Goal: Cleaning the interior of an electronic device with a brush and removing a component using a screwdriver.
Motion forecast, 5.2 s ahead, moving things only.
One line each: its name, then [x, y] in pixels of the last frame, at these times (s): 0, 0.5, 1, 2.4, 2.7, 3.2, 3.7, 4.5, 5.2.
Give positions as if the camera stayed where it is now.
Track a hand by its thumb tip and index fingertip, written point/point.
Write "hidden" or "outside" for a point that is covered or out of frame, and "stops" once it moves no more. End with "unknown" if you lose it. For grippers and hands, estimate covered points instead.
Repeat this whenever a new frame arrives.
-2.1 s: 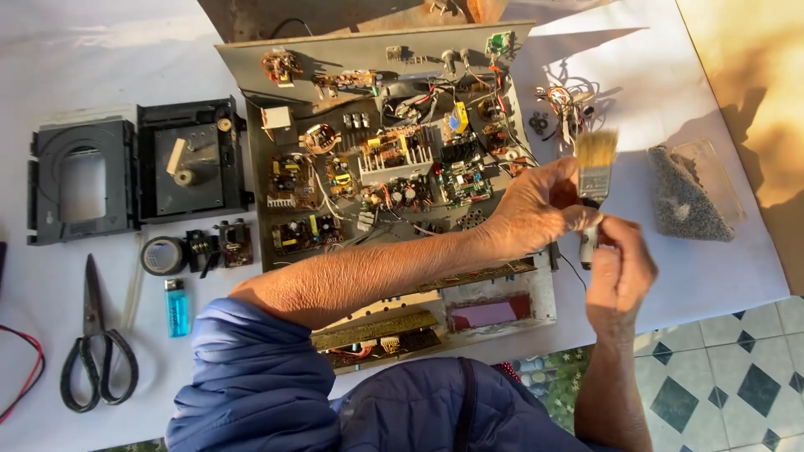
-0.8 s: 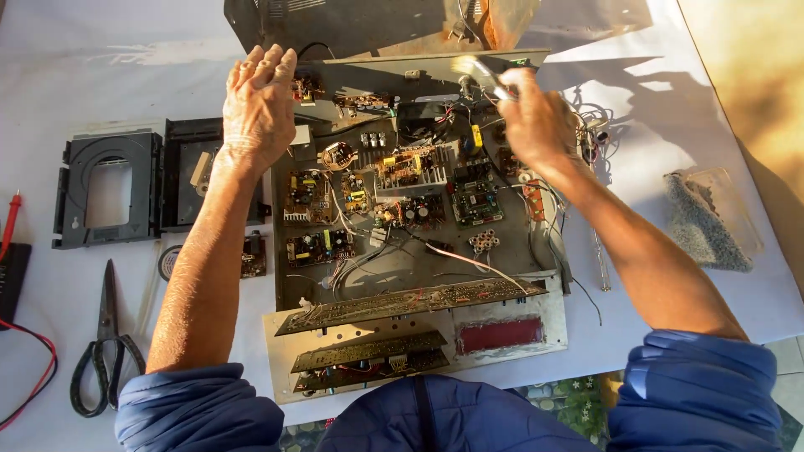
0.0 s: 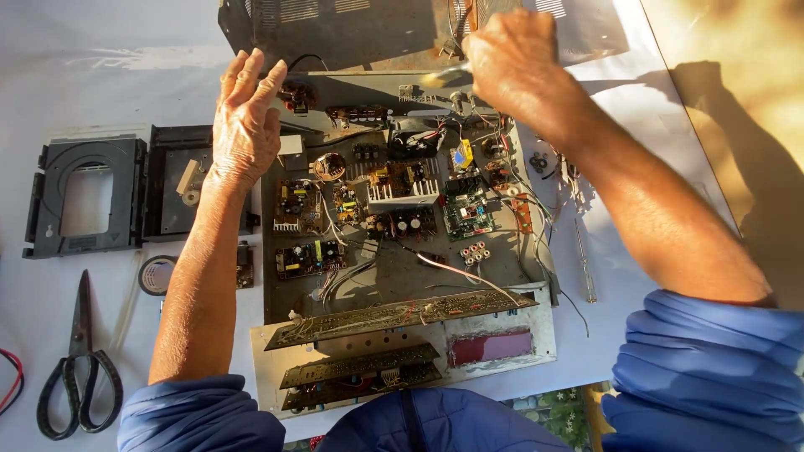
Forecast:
small paintbrush with pale bristles: [455, 77] [469, 60] [505, 80] [468, 66] [467, 71] [499, 76] [488, 81] [508, 95] [554, 78]
right hand: [475, 71]/[488, 71] [484, 53]/[489, 43] [502, 92]/[529, 44] [498, 54]/[505, 55] [494, 59]/[503, 51] [530, 67]/[537, 72] [536, 84]/[531, 88] [534, 93]/[544, 102] [600, 93]/[589, 92]

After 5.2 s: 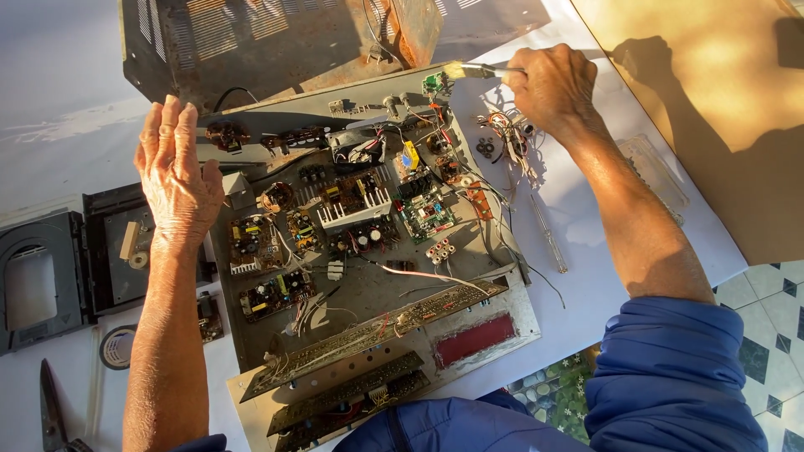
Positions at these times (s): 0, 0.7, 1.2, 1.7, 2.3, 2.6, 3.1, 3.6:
small paintbrush with pale bristles: [479, 70] [482, 95] [474, 109] [461, 85] [201, 142] [207, 134] [335, 96] [270, 133]
left hand: [205, 169]/[190, 109] [207, 168]/[189, 109] [209, 172]/[192, 111] [194, 166]/[183, 110] [163, 131]/[182, 113] [159, 136]/[187, 121] [165, 133]/[189, 115] [168, 135]/[191, 123]
right hand: [524, 77]/[515, 77] [516, 100]/[516, 113] [504, 108]/[500, 115] [495, 90]/[491, 105] [226, 148]/[224, 133] [253, 142]/[219, 130] [369, 78]/[358, 86] [284, 110]/[290, 110]

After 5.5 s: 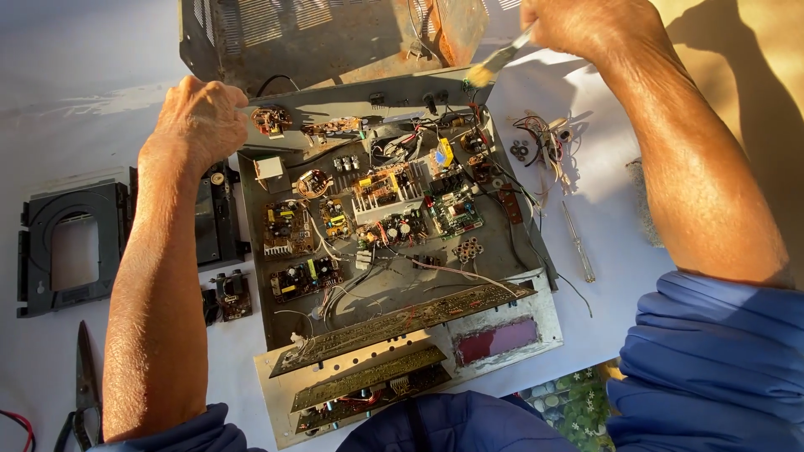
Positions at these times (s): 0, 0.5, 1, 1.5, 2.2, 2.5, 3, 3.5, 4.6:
small paintbrush with pale bristles: [501, 58] [327, 128] [317, 132] [338, 135] [337, 141] [345, 143] [314, 148] [325, 145] [338, 140]
right hand: [526, 46]/[511, 55] [356, 132]/[357, 138] [340, 144]/[322, 136] [357, 142]/[378, 143] [368, 150]/[367, 141] [376, 151]/[375, 144] [345, 155]/[337, 146] [362, 157]/[351, 152] [362, 143]/[355, 129]

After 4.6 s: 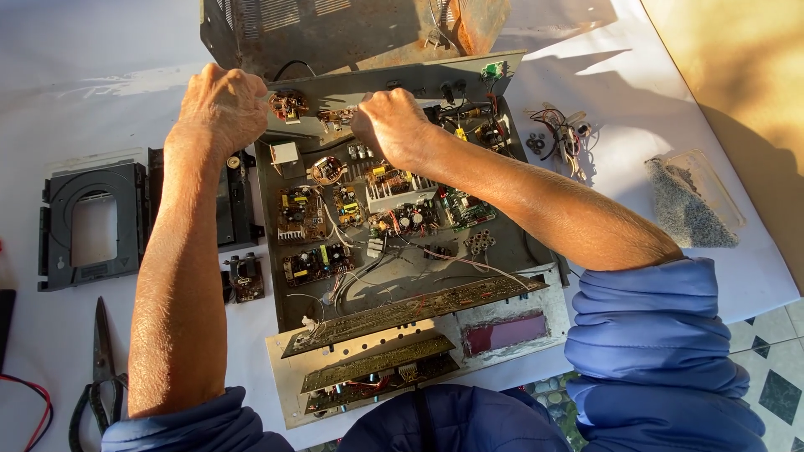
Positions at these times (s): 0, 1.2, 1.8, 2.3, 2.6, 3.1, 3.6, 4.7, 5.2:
small paintbrush with pale bristles: [353, 127] [355, 125] [351, 131] [369, 124] [421, 94] [452, 94] [453, 87] [443, 104] [436, 117]
left hand: [261, 101]/[264, 92] [263, 100]/[266, 95] [259, 100]/[266, 93] [255, 103]/[263, 94] [268, 95]/[276, 91] [401, 126]/[404, 122] [393, 129]/[401, 122] [394, 120]/[399, 117] [373, 127]/[381, 125]
right hand: [377, 131]/[370, 116] [367, 125]/[380, 124] [373, 136]/[375, 132] [398, 121]/[391, 105] [461, 75]/[446, 80] [481, 85]/[471, 81] [489, 72]/[474, 71] [450, 93]/[440, 100] [455, 111]/[449, 112]

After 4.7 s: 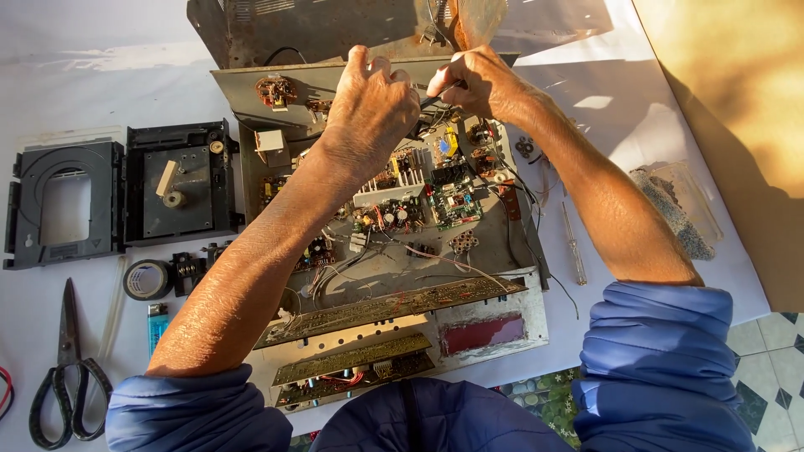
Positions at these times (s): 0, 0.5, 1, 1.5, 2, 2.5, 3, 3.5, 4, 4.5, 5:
small paintbrush with pale bristles: [433, 99] [427, 112] [413, 112] [418, 113] [436, 105] [417, 118] [432, 118] [423, 114] [428, 113] [496, 82] [485, 119]
left hand: [382, 112]/[388, 109] [361, 117]/[368, 116] [358, 117]/[368, 108] [365, 114]/[376, 107] [375, 118]/[390, 100] [376, 124]/[382, 101] [376, 127]/[384, 98] [373, 124]/[381, 97] [369, 127]/[377, 108] [371, 126]/[378, 104] [364, 127]/[368, 111]
right hand: [441, 88]/[431, 95] [446, 108]/[439, 108] [434, 106]/[409, 101] [442, 100]/[429, 100] [452, 87]/[435, 103] [446, 113]/[423, 99] [448, 96]/[443, 84] [446, 118]/[439, 104] [472, 95]/[461, 106] [549, 81]/[528, 72] [524, 109]/[518, 114]

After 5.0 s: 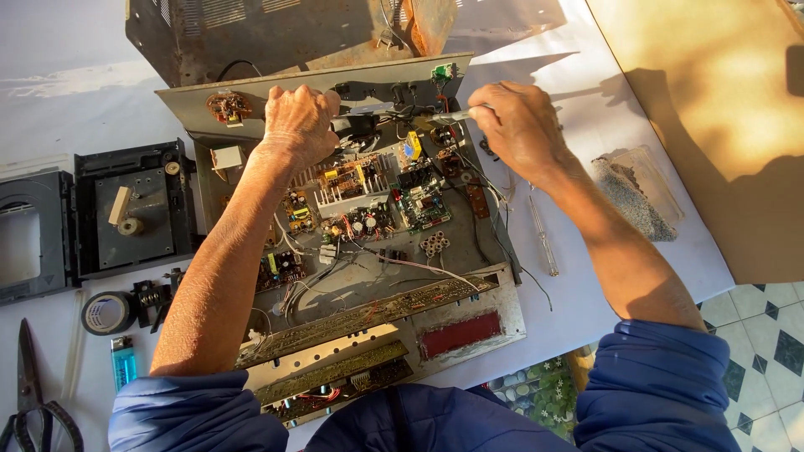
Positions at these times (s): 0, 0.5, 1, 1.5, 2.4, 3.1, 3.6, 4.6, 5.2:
small paintbrush with pale bristles: [441, 118] [395, 114] [414, 115] [422, 110] [426, 115] [434, 107] [434, 111] [466, 109] [471, 110]
left hand: [324, 134]/[326, 117] [318, 146]/[320, 133] [324, 134]/[332, 124] [323, 120]/[338, 114] [337, 123]/[343, 94] [342, 113]/[356, 96] [348, 128]/[356, 110] [382, 128]/[393, 127] [369, 108]/[396, 113]
right hand: [477, 105]/[472, 111] [422, 115]/[419, 112] [433, 100]/[432, 114] [434, 94]/[454, 102] [451, 87]/[443, 97] [449, 85]/[453, 88] [452, 99]/[453, 94] [514, 97]/[504, 107] [525, 98]/[510, 106]

